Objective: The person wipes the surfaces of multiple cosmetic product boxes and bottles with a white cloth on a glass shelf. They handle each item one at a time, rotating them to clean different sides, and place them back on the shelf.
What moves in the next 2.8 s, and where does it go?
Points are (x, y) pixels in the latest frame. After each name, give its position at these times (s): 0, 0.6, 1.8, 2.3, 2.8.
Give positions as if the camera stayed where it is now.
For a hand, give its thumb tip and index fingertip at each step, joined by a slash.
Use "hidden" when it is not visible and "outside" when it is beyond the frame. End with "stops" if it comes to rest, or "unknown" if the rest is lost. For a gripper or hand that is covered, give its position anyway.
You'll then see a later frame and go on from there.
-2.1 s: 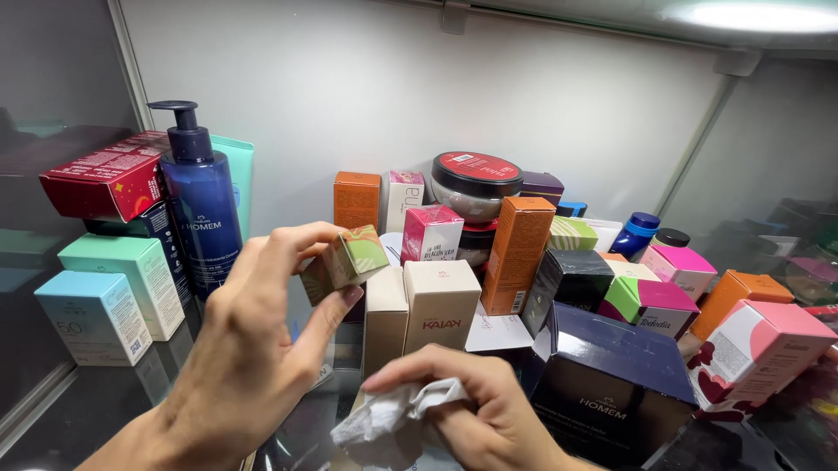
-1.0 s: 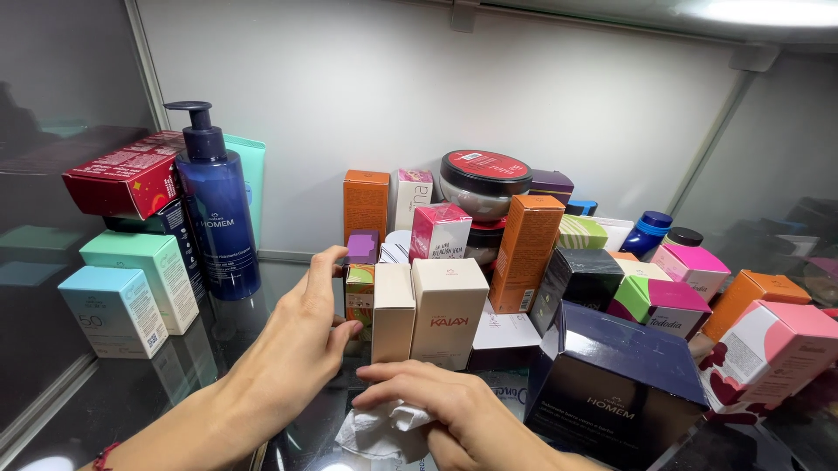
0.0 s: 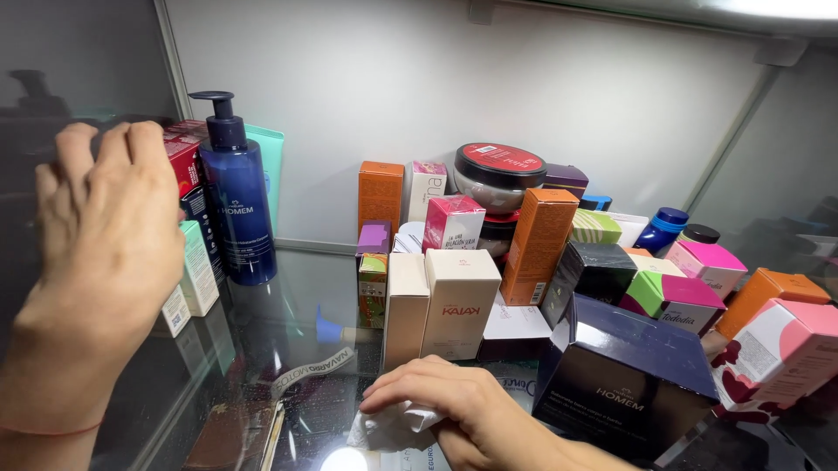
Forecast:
white cloth: (393, 427) (393, 427) (389, 422) (449, 328) (341, 396)
red Tododia box: (181, 157) (156, 119) (282, 328) (337, 348) (358, 335)
left hand: (145, 208)/(148, 161) (110, 170)/(98, 111) (328, 277)/(320, 252) (359, 273)/(361, 260) (372, 289)/(379, 288)
right hand: (472, 431)/(372, 410) (469, 425)/(372, 410) (461, 429)/(368, 410) (463, 344)/(428, 300) (390, 458)/(332, 424)

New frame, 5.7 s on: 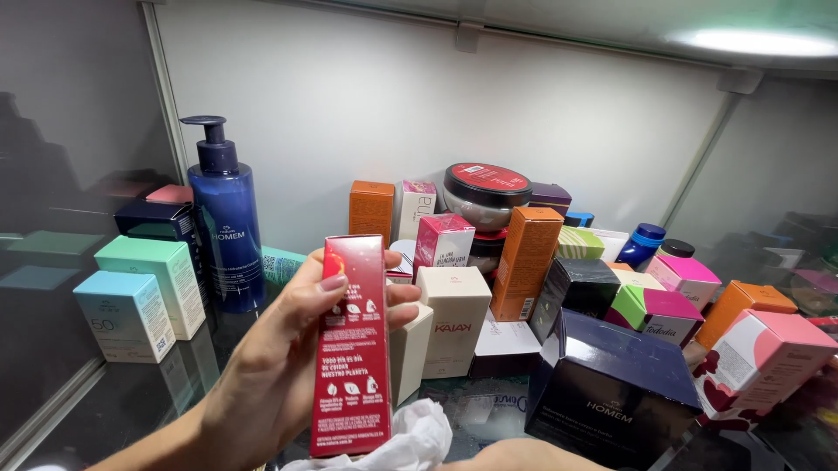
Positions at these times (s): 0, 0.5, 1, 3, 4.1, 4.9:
white cloth: hidden (377, 403) (454, 375) hidden hidden hidden
red Tododia box: (352, 345) (382, 341) (381, 388) (484, 328) (446, 345) (446, 345)
blue Homem pump bottle: (229, 225) (229, 225) (229, 225) (229, 225) (229, 225) (242, 268)
left hand: (336, 284)/(379, 257) (352, 300)/(410, 251) (396, 336)/(456, 290) (508, 362)/(485, 315) (255, 141)/(152, 56) (287, 253)/(172, 114)

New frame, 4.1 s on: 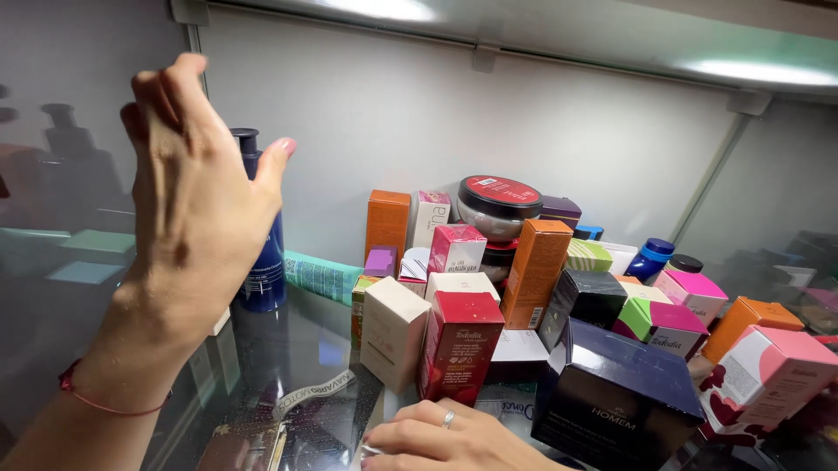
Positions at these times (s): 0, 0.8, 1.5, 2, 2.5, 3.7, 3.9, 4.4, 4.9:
white cloth: hidden hidden (371, 314) (337, 270) (346, 264) (333, 272) (346, 250) (328, 357) (321, 333)
blue Homem pump bottle: (264, 249) (282, 265) (299, 314) (305, 326) (315, 317) (322, 319) (331, 334) (286, 283) (295, 359)
left hand: (287, 149)/(204, 72) (312, 254)/(214, 122) (349, 348)/(279, 265) (333, 363)/(310, 284) (329, 354)/(329, 314) (336, 339)/(337, 293) (311, 320)/(354, 272) (244, 259)/(328, 274) (287, 309)/(341, 343)
right hand: outside/(366, 465) outside/(354, 456) (411, 338)/(381, 303) (372, 289)/(332, 268) (379, 281)/(340, 260) (373, 285)/(325, 263) (375, 274)/(341, 243) (304, 448)/(239, 414) (358, 329)/(303, 280)

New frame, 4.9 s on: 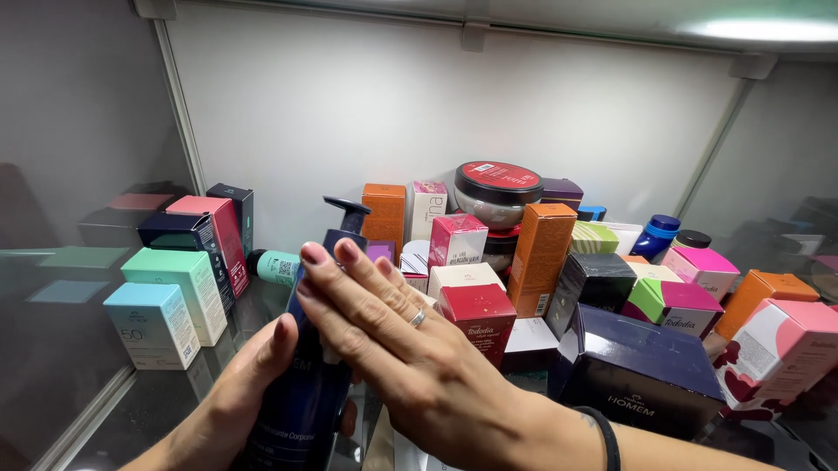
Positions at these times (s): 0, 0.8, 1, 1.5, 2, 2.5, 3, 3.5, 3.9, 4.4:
white cloth: (330, 351) (335, 349) (336, 374) (336, 408) (323, 453) (319, 457) (319, 464) (325, 469) (321, 468) (346, 442)
blue Homem pump bottle: (304, 373) (294, 346) (264, 341) (212, 338) (235, 291) (244, 279) (235, 246) stops
mint green tube: (276, 267) (276, 267) (276, 267) (276, 267) (276, 267) (276, 267) (276, 267) (333, 267) (354, 267) (361, 187)
left hand: (291, 322)/(350, 351) (237, 306)/(338, 278) (185, 317)/(299, 272) (212, 395)/(215, 278) (247, 298)/(221, 245) (266, 270)/(229, 234) (307, 306)/(315, 286) (327, 266)/(337, 274) (307, 255)/(329, 262) (327, 184)/(319, 199)
right hand: (369, 342)/(305, 294) (338, 393)/(333, 280) (295, 435)/(313, 316) (314, 422)/(283, 412) outside/(281, 399) outside/(271, 429) outside/(270, 451) outside/(272, 462) outside/(272, 465) (305, 445)/(293, 428)

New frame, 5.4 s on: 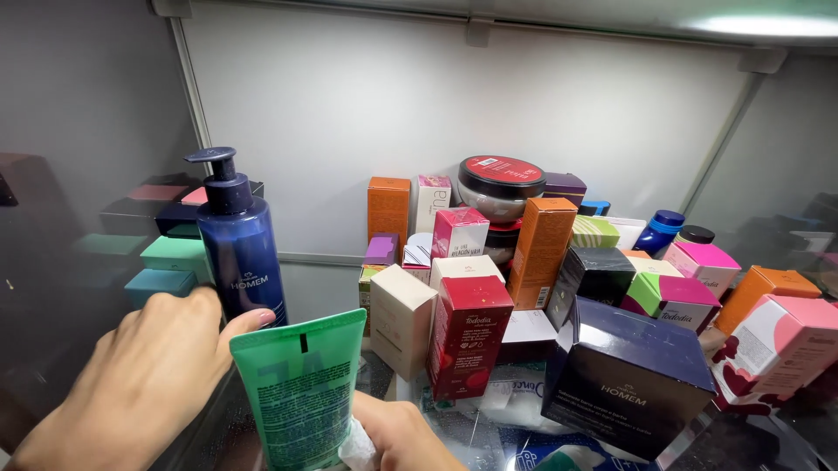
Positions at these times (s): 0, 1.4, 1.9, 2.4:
white cloth: (356, 447) (371, 400) (365, 403) (419, 418)
blue Homem pump bottle: (241, 255) (350, 199) stops
mint green tube: (302, 392) (365, 345) (297, 243) (405, 296)
left hand: (270, 310)/(202, 353) (344, 193)/(343, 267) (329, 278)/(372, 275) (391, 241)/(441, 317)
right hand: (306, 464)/(292, 420) (320, 410)/(317, 375) (328, 398)/(340, 328) (474, 410)/(457, 422)

